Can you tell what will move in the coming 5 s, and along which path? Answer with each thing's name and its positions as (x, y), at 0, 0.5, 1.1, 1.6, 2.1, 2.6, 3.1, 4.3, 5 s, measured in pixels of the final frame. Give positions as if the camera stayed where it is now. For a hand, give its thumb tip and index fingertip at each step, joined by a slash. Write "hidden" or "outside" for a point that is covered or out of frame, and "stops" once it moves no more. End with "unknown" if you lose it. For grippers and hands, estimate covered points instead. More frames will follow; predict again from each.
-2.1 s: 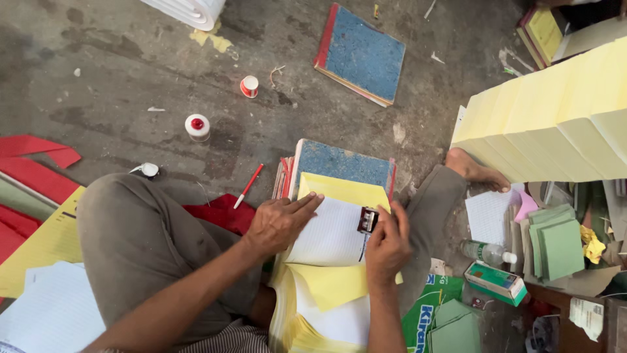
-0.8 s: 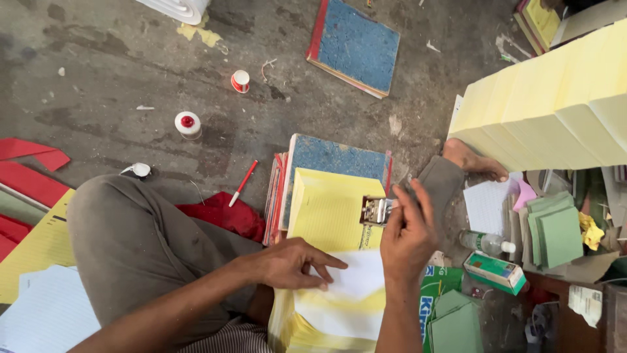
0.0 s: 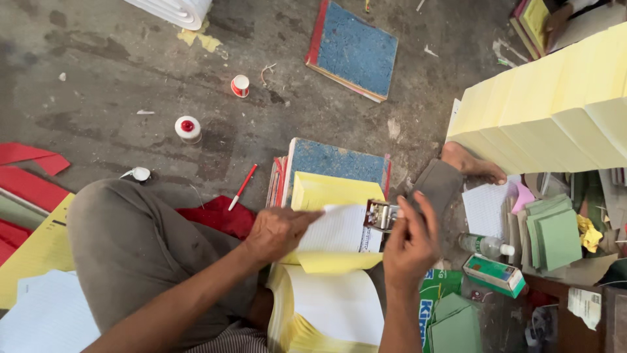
metal numbering stamp with dark red knob: (382, 216) (381, 221) (379, 217) (378, 218) (381, 216) (429, 238) (412, 239) (376, 224) (386, 222)
left hand: (306, 222)/(321, 210) (304, 233)/(321, 223) (315, 277)/(338, 262) (319, 271)/(333, 257) (317, 293)/(343, 275) (303, 226)/(317, 208) (318, 296)/(334, 290) (298, 227)/(317, 208) (311, 236)/(330, 224)
right hand: (404, 217)/(402, 203) (405, 221)/(404, 208) (401, 221)/(398, 206) (399, 218)/(398, 204) (402, 217)/(400, 201) (455, 248)/(459, 240) (434, 240)/(436, 229) (392, 219)/(391, 205) (406, 224)/(405, 210)

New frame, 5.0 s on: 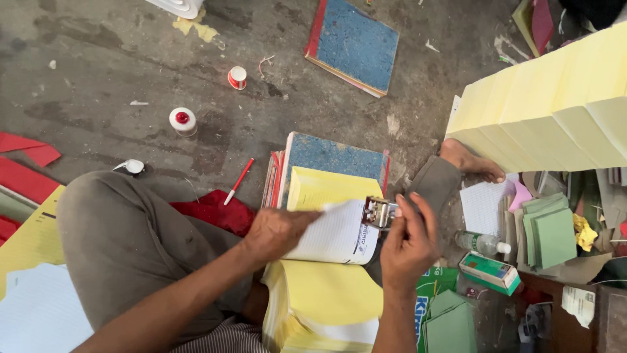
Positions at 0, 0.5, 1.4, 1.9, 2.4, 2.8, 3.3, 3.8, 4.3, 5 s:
metal numbering stamp with dark red knob: (380, 213) (381, 215) (375, 218) (379, 217) (382, 214) (374, 222) (376, 219) (374, 212) (377, 211) (370, 221)
left hand: (306, 227)/(325, 215) (308, 235)/(326, 220) (298, 221)/(316, 208) (297, 224)/(317, 211) (304, 230)/(322, 219) (297, 217)/(316, 203) (300, 220)/(320, 207) (296, 222)/(314, 209) (303, 234)/(319, 221) (318, 251)/(329, 231)
right hand: (400, 215)/(399, 201) (404, 216)/(404, 202) (392, 218)/(391, 202) (398, 219)/(395, 205) (402, 217)/(400, 204) (391, 218)/(389, 205) (392, 217)/(390, 202) (393, 215)/(390, 200) (399, 213)/(395, 199) (388, 215)/(385, 200)

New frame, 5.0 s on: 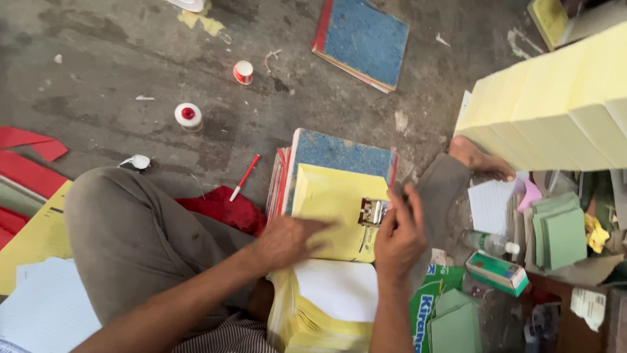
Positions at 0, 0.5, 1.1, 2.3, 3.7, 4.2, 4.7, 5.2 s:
metal numbering stamp with dark red knob: (374, 212) (371, 213) (386, 209) (370, 208) (386, 212) (371, 210) (390, 202) (391, 204)
stack of yellow and white printed forms: (330, 258) (330, 257) (328, 259) (327, 256) (326, 259) (331, 249) (326, 250) (318, 253)
left hand: (321, 242)/(332, 222) (316, 225)/(326, 201) (314, 272)/(338, 261) (315, 226)/(331, 201) (295, 220)/(319, 204) (299, 210)/(321, 191) (313, 262)/(339, 255) (294, 216)/(311, 207)
right hand: (392, 206)/(389, 190) (390, 206)/(386, 191) (409, 208)/(407, 192) (389, 201)/(385, 184) (410, 203)/(409, 190) (389, 204)/(385, 188) (415, 196)/(415, 183) (412, 209)/(413, 196)

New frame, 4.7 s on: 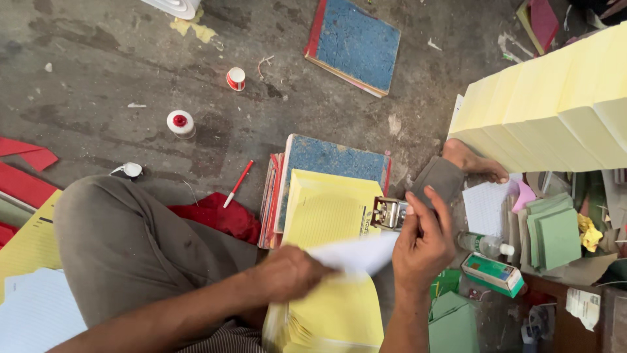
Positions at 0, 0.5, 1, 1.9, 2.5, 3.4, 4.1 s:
metal numbering stamp with dark red knob: (390, 214) (391, 216) (369, 237) (353, 230) stops
stack of yellow and white printed forms: (328, 263) (319, 266) (325, 269) (312, 263) (313, 267) (317, 273) (316, 264)
left hand: (315, 276)/(341, 268) (295, 230)/(312, 220) (301, 208)/(303, 184) (290, 192)/(281, 161) (296, 188)/(286, 175) (296, 194)/(287, 167) (315, 178)/(299, 190)
right hand: (415, 208)/(413, 195) (412, 221)/(413, 208) (375, 238)/(387, 218) (303, 236)/(298, 217) (305, 245)/(302, 225) (302, 246)/(296, 231) (305, 240)/(298, 228)

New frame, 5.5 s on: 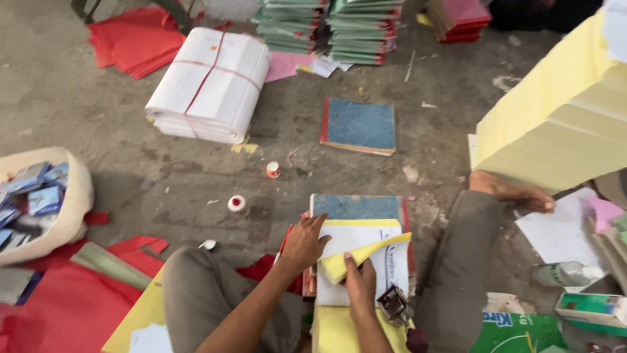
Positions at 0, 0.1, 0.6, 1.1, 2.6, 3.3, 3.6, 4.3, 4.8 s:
metal numbering stamp with dark red knob: (396, 309) (396, 309) hidden hidden (419, 302) (428, 305) (420, 245) (373, 242) (371, 237)
stack of yellow and white printed forms: (359, 304) (356, 299) (361, 264) (360, 257) (363, 301) (363, 303) (368, 308) (378, 304) (379, 310)
left hand: (329, 238)/(325, 215) (328, 239)/(326, 219) (334, 244)/(328, 228) (341, 223)/(327, 227) (295, 250)/(293, 243) (317, 274)/(317, 264) (322, 271)/(336, 250) (327, 264)/(335, 244) (327, 265)/(335, 244)
right hand: (347, 255)/(348, 250) (345, 258)/(345, 255) (339, 248)/(345, 242) (348, 254)/(352, 247) (420, 306)/(432, 288) (448, 321)/(455, 308) (438, 251)/(444, 241) (385, 238)/(386, 227) (380, 242)/(384, 222)

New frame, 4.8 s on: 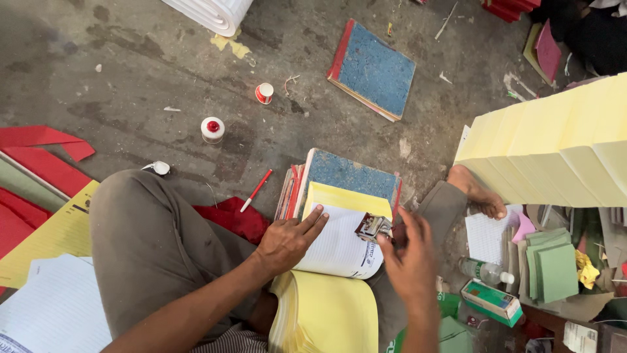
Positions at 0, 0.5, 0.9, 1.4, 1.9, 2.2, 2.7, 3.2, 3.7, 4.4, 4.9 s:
metal numbering stamp with dark red knob: (375, 228) (378, 237) (391, 228) (374, 225) (402, 229) (379, 236) (378, 224) (374, 224) (374, 224) (391, 220) (390, 225)
left hand: (303, 234)/(321, 213) (307, 237)/(326, 217) (309, 237)/(328, 219) (306, 233)/(324, 214) (320, 298)/(339, 288) (312, 247)/(330, 230) (303, 234)/(319, 214) (320, 254)/(335, 232) (324, 256)/(338, 237) (309, 230)/(325, 216) (313, 240)/(331, 227)
right hand: (382, 235)/(393, 215) (387, 239)/(394, 226) (407, 218)/(411, 211) (391, 215)/(393, 204) (420, 223)/(425, 216) (388, 231)/(394, 223) (393, 217)/(395, 202) (391, 211)/(393, 198) (389, 210)/(390, 197) (410, 218)/(411, 205) (410, 223)/(412, 211)

